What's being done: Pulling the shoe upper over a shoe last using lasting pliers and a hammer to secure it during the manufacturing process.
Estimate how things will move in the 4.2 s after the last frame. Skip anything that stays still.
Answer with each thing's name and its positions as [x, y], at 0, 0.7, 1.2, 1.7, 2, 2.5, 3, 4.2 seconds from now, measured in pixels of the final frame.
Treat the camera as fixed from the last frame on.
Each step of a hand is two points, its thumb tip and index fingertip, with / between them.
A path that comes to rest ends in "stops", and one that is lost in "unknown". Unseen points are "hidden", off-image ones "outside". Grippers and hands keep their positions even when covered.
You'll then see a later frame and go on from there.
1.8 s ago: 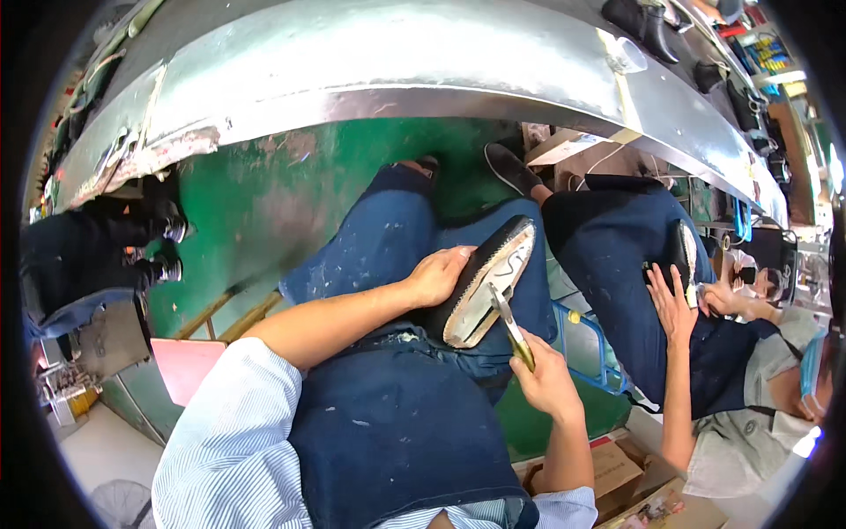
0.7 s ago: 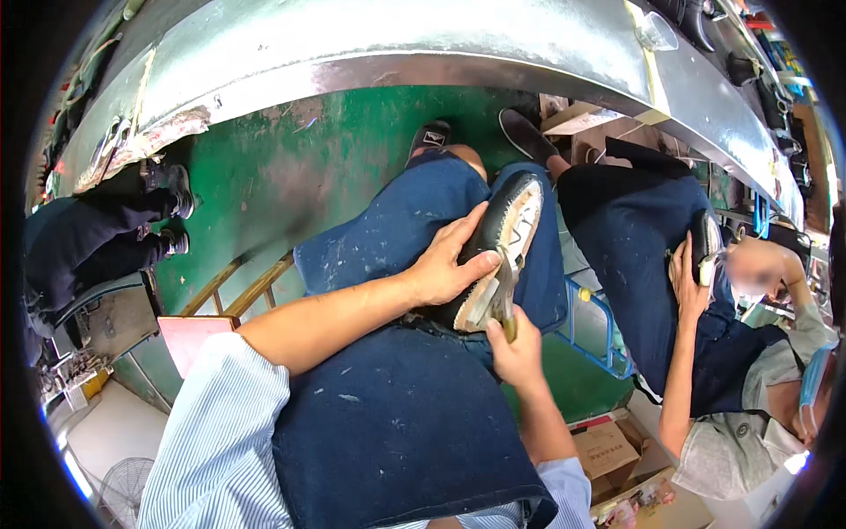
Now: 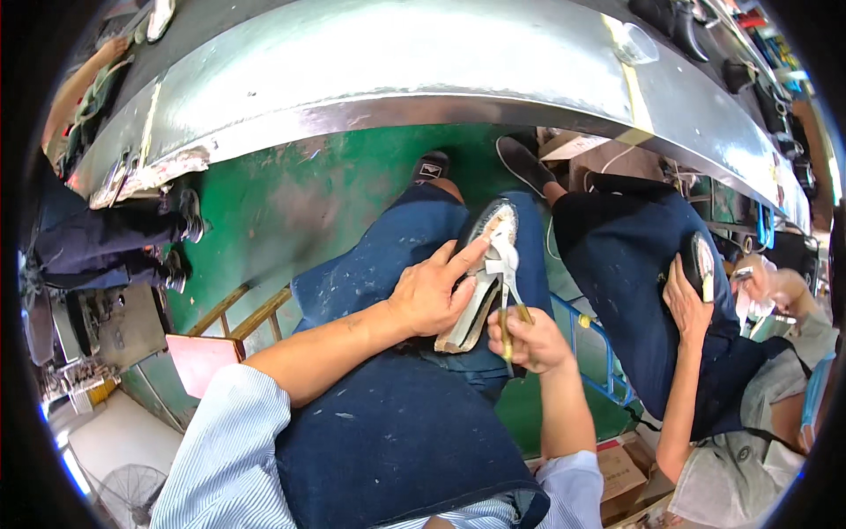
lasting pliers with yellow handles: [506, 288] [513, 252] [497, 289] [520, 321] [558, 273] [505, 295] [487, 321] [500, 297]
black ankle boot on a last: [478, 275] [477, 275] [474, 273] [475, 253] [470, 289] [449, 280] [476, 285] [474, 281]
left hand: [469, 284]/[482, 238] [473, 279]/[447, 228] [454, 320]/[441, 248] [476, 195]/[495, 210] [426, 313]/[450, 253] [430, 296]/[451, 265] [459, 327]/[441, 259] [459, 291]/[461, 256]
right hand: [511, 317]/[491, 318] [509, 286]/[510, 294] [497, 322]/[507, 317] [512, 337]/[495, 338] [553, 279]/[530, 274] [484, 330]/[488, 321] [510, 352]/[517, 311] [503, 320]/[511, 301]

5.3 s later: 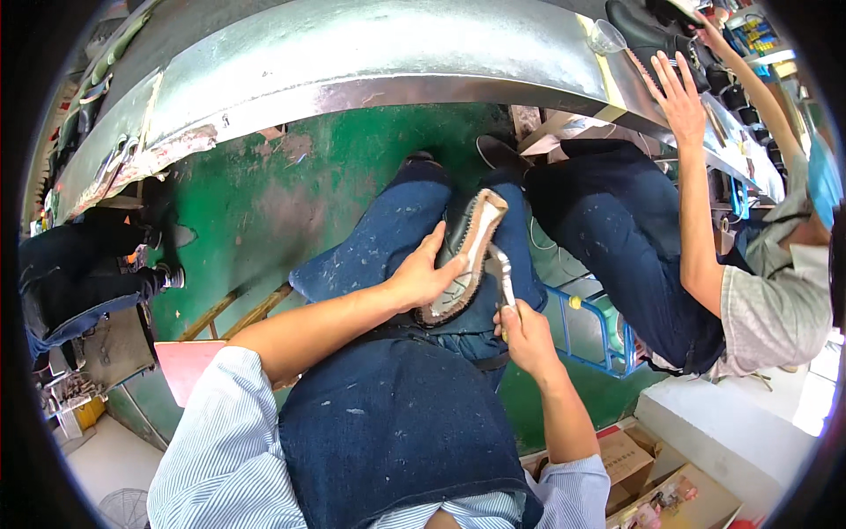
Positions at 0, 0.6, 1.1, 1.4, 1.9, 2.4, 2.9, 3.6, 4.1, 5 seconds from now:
lasting pliers with yellow handles: [504, 284] [543, 243] [514, 297] [479, 311] [524, 272] [543, 239] [531, 230] [542, 232] [505, 187] [535, 224]
black ankle boot on a last: [464, 257] [473, 239] [439, 289] [421, 280] [301, 71] outside outside stops
black ankle boot on a last: hidden hidden hidden hidden outside outside outside outside outside [458, 257]
left hand: [464, 261]/[439, 224] [451, 297]/[435, 211] [424, 372]/[411, 236] [430, 328]/[422, 250] [204, 97]/[244, 68] outside outside outside unknown
right hand: [503, 307]/[500, 316] [514, 270]/[506, 254] [463, 333]/[480, 303] [445, 348]/[456, 317] [504, 297]/[500, 293] [526, 261]/[526, 256] [521, 227]/[518, 234] [533, 231]/[529, 232] [491, 212]/[479, 206] [479, 259]/[509, 235]

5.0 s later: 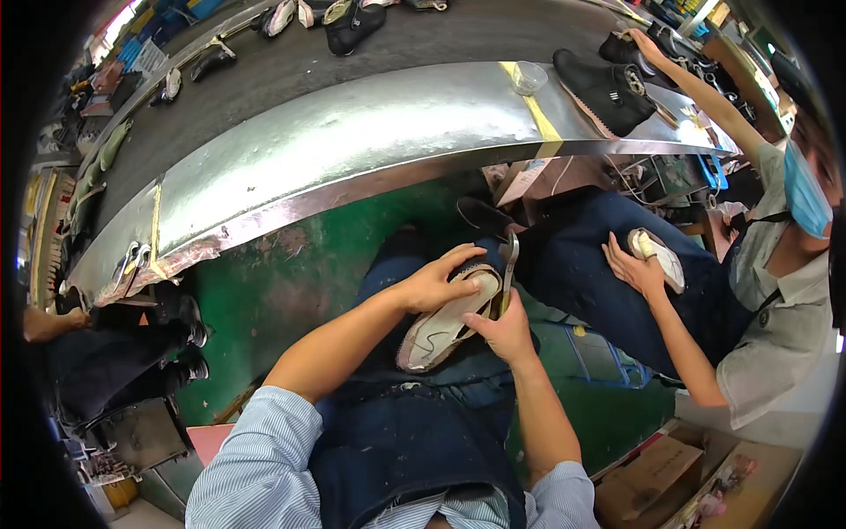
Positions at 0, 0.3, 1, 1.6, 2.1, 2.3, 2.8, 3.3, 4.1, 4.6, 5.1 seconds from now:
lasting pliers with yellow handles: [509, 271] [480, 275] [433, 315] [434, 309] [455, 281] [456, 265] [481, 289] [512, 321] [461, 355] [491, 331] [482, 319]
black ankle boot on a last: [447, 317] [429, 320] [396, 314] [398, 314] [410, 314] [427, 308] [437, 317] [457, 317] [458, 316] [466, 304] [474, 302]
left hand: [478, 296]/[485, 252] [455, 305]/[464, 256] [392, 285]/[393, 245] [395, 280]/[394, 247] [412, 356]/[413, 300] [431, 347]/[432, 281] [415, 314]/[431, 287] [434, 351]/[429, 298] [445, 361]/[432, 303] [458, 363]/[437, 302] [471, 346]/[433, 298]
right hand: [465, 315]/[490, 286] [460, 323]/[473, 289] [430, 344]/[426, 346] [448, 338]/[451, 320] [421, 361]/[433, 277] [443, 337]/[446, 262] [451, 321]/[468, 310] [501, 351]/[501, 334] [476, 378]/[472, 357] [506, 359]/[509, 350] [499, 343]/[518, 341]

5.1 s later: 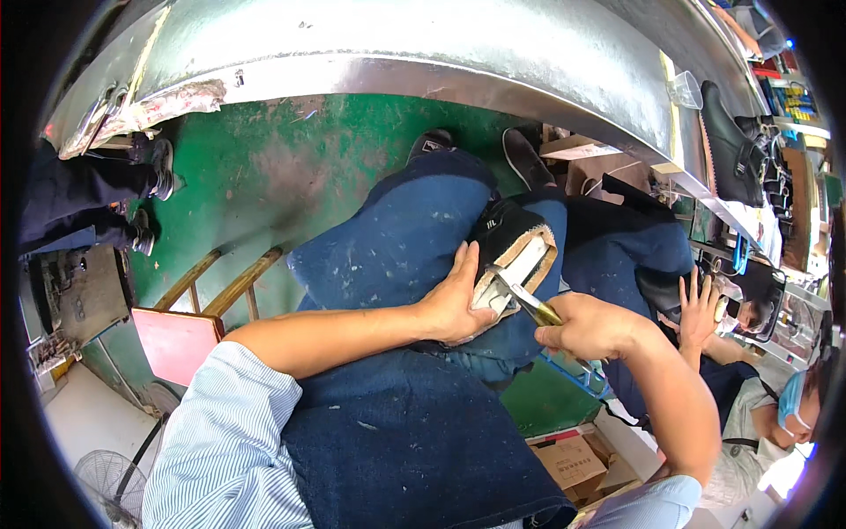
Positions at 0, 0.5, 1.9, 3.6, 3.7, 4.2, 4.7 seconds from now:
lasting pliers with yellow handles: [526, 299] [509, 305] [530, 312] [481, 319] [480, 332] [475, 343] [522, 311]
black ankle boot on a last: [509, 264] [510, 269] [504, 281] [486, 274] stops
left hand: [490, 312]/[468, 241] [480, 311]/[469, 254] [487, 296]/[521, 265] [491, 280]/[477, 221] [491, 291]/[481, 222] [479, 299]/[466, 230] [469, 301]/[457, 254]
right hand: [537, 335]/[551, 337] [516, 333]/[518, 315] [523, 338]/[515, 334] [485, 337]/[493, 324] [484, 353]/[492, 340] [494, 361]/[501, 340] [527, 332]/[510, 331]

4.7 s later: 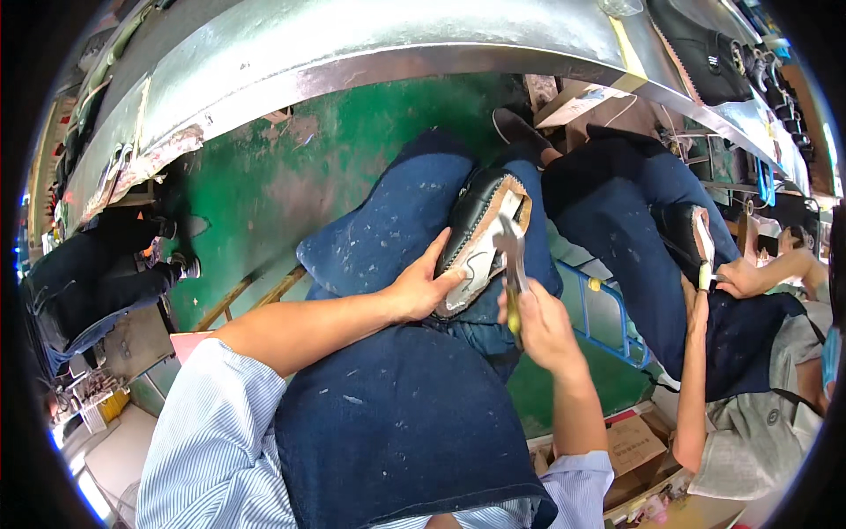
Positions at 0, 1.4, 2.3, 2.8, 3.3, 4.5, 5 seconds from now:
lasting pliers with yellow handles: [512, 271] [528, 310] [517, 289] [541, 264] [557, 238] [509, 285] [536, 293]
black ankle boot on a last: [481, 242] [492, 243] [500, 247] [502, 239] [500, 230] [499, 240] [486, 220]
left hand: [462, 273]/[447, 231] [490, 194]/[499, 210] [500, 240]/[494, 209] [504, 252]/[491, 188] [496, 238]/[517, 207] [472, 278]/[472, 203] [496, 194]/[492, 194]
right hand: [518, 292]/[506, 297] [520, 343]/[521, 327] [505, 311]/[510, 301] [542, 288]/[547, 271] [556, 259]/[547, 278] [509, 307]/[514, 302] [534, 305]/[513, 308]

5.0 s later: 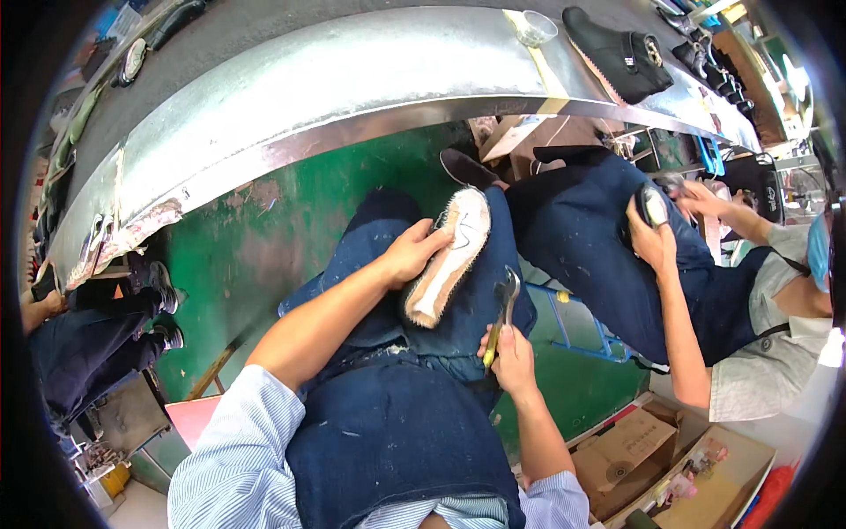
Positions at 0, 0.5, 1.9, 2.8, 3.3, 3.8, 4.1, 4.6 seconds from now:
lasting pliers with yellow handles: [504, 315] [500, 307] [485, 288] [500, 234] [488, 246] [477, 256] [468, 290] [465, 285]
black ankle boot on a last: [446, 257] [440, 285] outside outside stops
black shoe with white insole: hidden hidden outside outside outside [266, 9] [193, 102] [216, 119]
black shoe with white insole: hidden hidden outside outside outside [231, 3] [152, 103] [141, 117]
left hand: [450, 231]/[448, 231] [412, 238]/[448, 255] outside outside outside [231, 10]/[210, 26] [153, 146]/[146, 163] [245, 79]/[229, 54]
right hand: [504, 326]/[486, 332] [498, 319]/[486, 330] [484, 296]/[475, 309] [506, 220]/[493, 239] [504, 211]/[496, 229] [481, 259]/[466, 278] [470, 296]/[455, 311] [454, 299]/[449, 307]

